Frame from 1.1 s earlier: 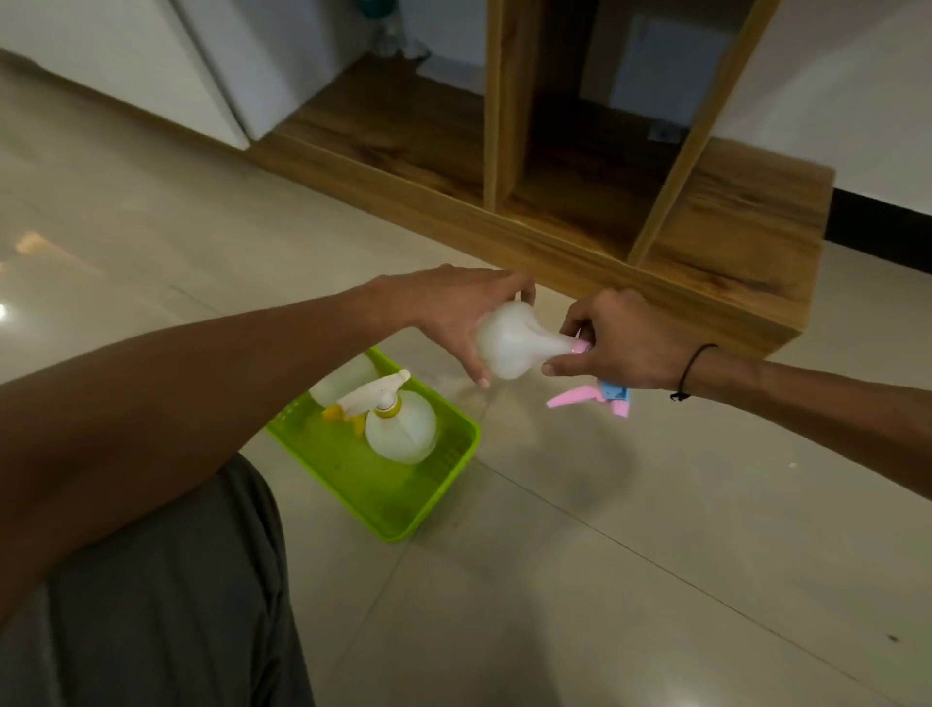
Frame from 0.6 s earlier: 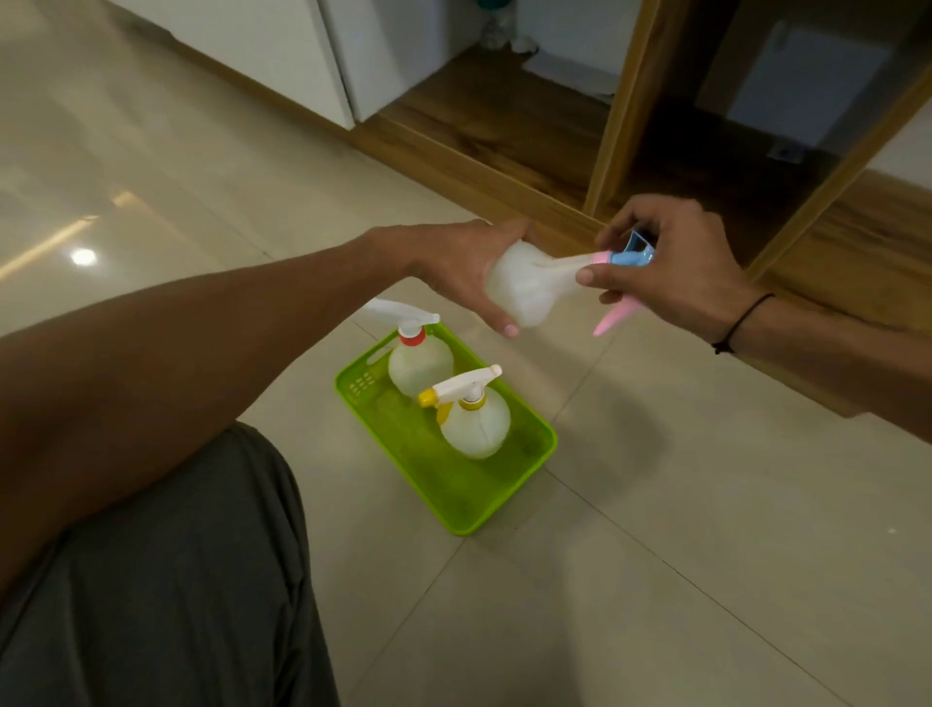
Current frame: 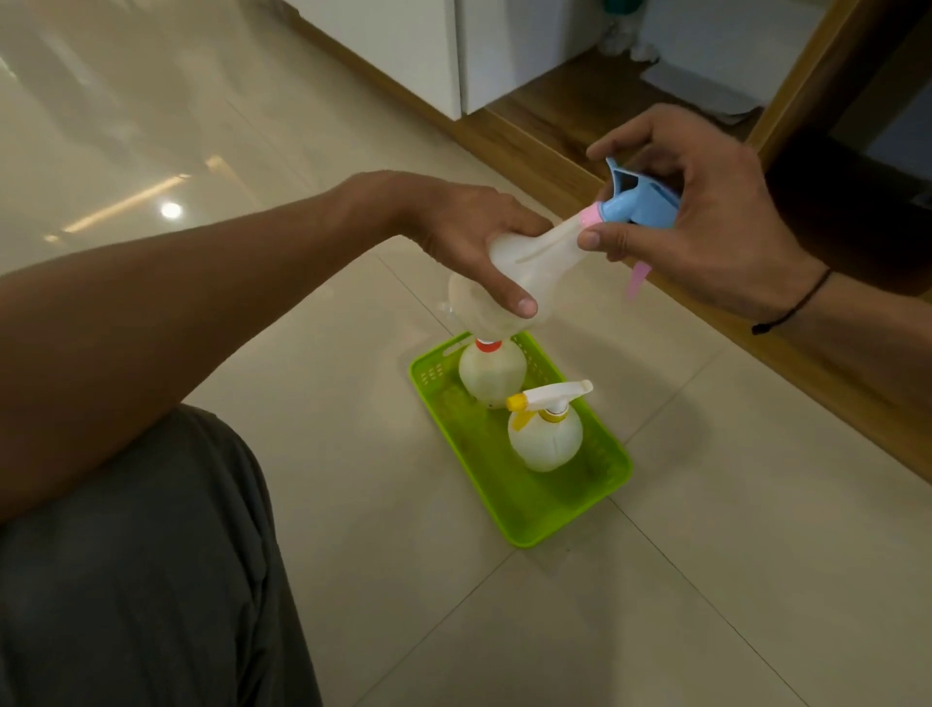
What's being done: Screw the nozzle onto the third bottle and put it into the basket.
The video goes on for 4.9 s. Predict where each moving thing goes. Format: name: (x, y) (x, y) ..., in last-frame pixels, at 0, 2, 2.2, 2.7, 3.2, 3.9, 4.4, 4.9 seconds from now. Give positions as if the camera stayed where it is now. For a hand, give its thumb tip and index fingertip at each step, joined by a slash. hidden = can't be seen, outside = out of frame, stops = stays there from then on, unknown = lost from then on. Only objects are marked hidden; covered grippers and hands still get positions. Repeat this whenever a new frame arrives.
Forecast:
spray bottle with blue and pink nozzle: (536, 262) (513, 448) (521, 460) (522, 494) (515, 497) (529, 505) (522, 491) (514, 480)
spray bottle with white and yellow nozzle: (545, 430) (545, 430) (544, 426) (544, 418) (544, 411) (543, 422) (538, 412) (531, 397)
left hand: (543, 307)/(557, 269) (469, 367)/(509, 333) (495, 360)/(550, 346) unknown
right hand: (576, 229)/(603, 154) (496, 432)/(470, 398) (508, 450)/(484, 423) (540, 486)/(501, 463) (545, 499)/(491, 465) (571, 511)/(523, 465) (560, 494)/(513, 449) (522, 493)/(510, 445)

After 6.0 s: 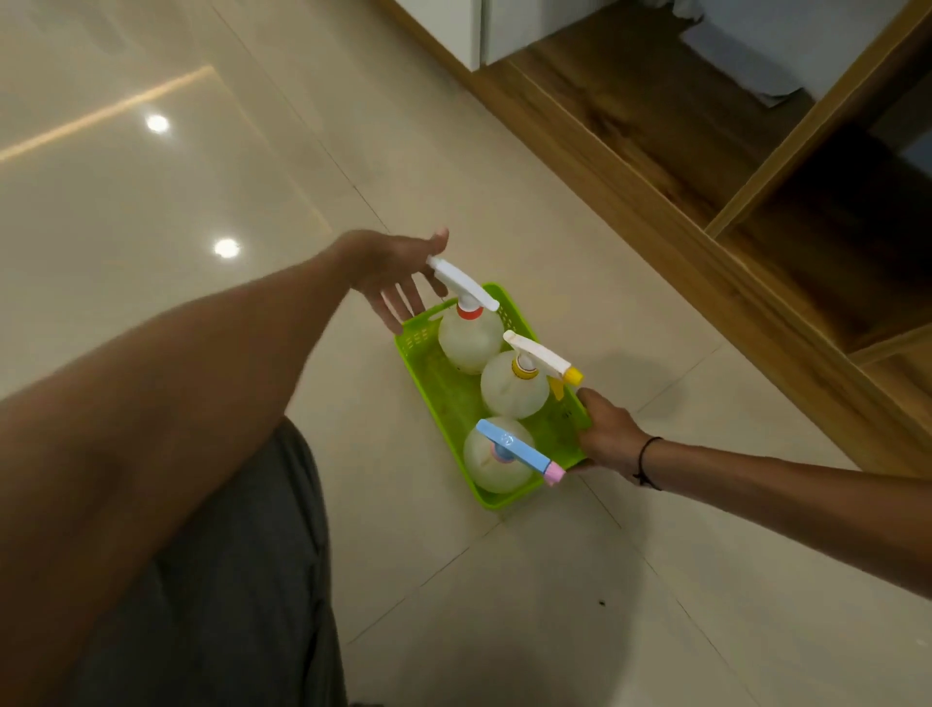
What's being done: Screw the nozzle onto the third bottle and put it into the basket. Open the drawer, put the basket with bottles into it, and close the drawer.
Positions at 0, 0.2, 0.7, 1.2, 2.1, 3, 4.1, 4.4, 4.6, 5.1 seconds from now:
spray bottle with blue and pink nozzle: (501, 453) (480, 424) (470, 366) (457, 279) (446, 183) stops
spray bottle with white and yellow nozzle: (517, 380) (497, 357) (481, 303) (469, 226) (456, 146) stops
spray bottle with white nozzle and red collar: (470, 331) (455, 304) (433, 260) (422, 183) (404, 81) stops
green plastic basket: (494, 398) (473, 370) (456, 319) (443, 226) (440, 168) stops
white drawer: (447, 25) (447, 25) (447, 25) (447, 25) (447, 25) outside outside outside outside outside
left hand: (451, 234)/(440, 303) (419, 222)/(428, 288) (389, 262)/(404, 239) (382, 182)/(395, 180) (346, 62)/(383, 58) outside outside outside outside (323, 100)/(339, 111)
right hand: (574, 436)/(567, 416) (541, 403)/(547, 398) (528, 342)/(538, 344) (525, 273)/(531, 269) (521, 91)/(524, 96) outside outside outside outside (461, 21)/(458, 31)

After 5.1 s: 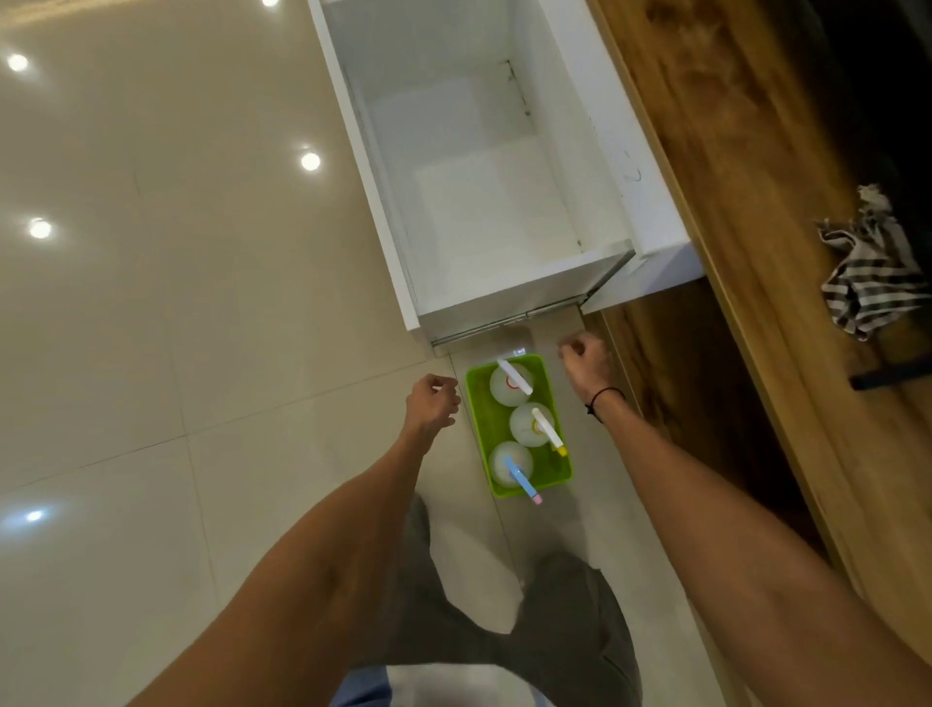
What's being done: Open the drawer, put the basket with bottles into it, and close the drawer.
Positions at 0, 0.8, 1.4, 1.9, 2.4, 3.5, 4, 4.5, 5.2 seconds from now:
spray bottle with blue and pink nozzle: (513, 465) (518, 465) (518, 475) (477, 396) (436, 219) (430, 196) (439, 207) stops
spray bottle with white and yellow nozzle: (533, 424) (540, 422) (569, 435) (565, 392) (523, 251) (488, 215) (481, 228) (479, 241) (487, 233)
spray bottle with white nozzle and red collar: (511, 383) (520, 380) (575, 368) (640, 314) (638, 173) (537, 158) (522, 180) (508, 185) (548, 94)
green plastic basket: (518, 427) (526, 423) (557, 430) (571, 373) (548, 212) (488, 184) (481, 197) (471, 197) (504, 123)
white drawer: (466, 175) (466, 175) (466, 175) (466, 175) (466, 175) (466, 175) (466, 175) (466, 175) (460, 149)
left hand: (446, 391)/(455, 390) (496, 416)/(485, 415) (505, 404)/(503, 383) (496, 318)/(521, 284) (484, 157)/(516, 140) (470, 107)/(472, 158) (490, 124)/(477, 175) (485, 130)/(476, 179) (374, 146)/(348, 128)
right hand: (564, 354)/(560, 354) (556, 390)/(554, 401) (600, 425)/(604, 417) (590, 426)/(632, 388) (542, 293)/(580, 269) (562, 233)/(523, 248) (479, 223)/(499, 238) (480, 223)/(483, 241) (522, 262)/(543, 260)

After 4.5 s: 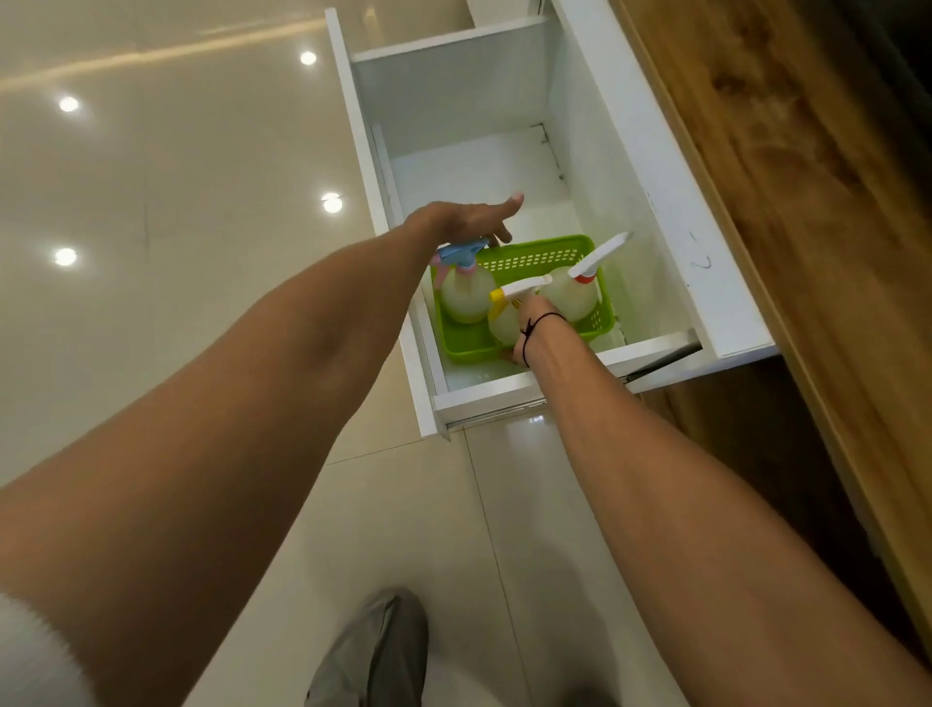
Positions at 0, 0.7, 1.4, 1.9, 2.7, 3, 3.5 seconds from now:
spray bottle with white nozzle and red collar: (574, 290) (869, 276) (869, 276) hidden hidden hidden hidden
green plastic basket: (521, 300) (695, 303) (695, 303) (695, 303) hidden hidden hidden
white drawer: (498, 226) (499, 220) (539, 212) (569, 198) (628, 190) (638, 208) (615, 250)
left hand: (522, 198)/(507, 246) (397, 213)/(368, 191) (453, 230)/(443, 212) (549, 224)/(523, 209) (654, 257)/(603, 229) (672, 264)/(626, 242) (700, 357)/(655, 306)
right hand: (511, 296)/(511, 314) (562, 352)/(585, 347) (640, 378)/(603, 367) (692, 367)/(635, 357) (733, 356)/(680, 368) (728, 347)/(688, 366) (719, 373)/(703, 387)

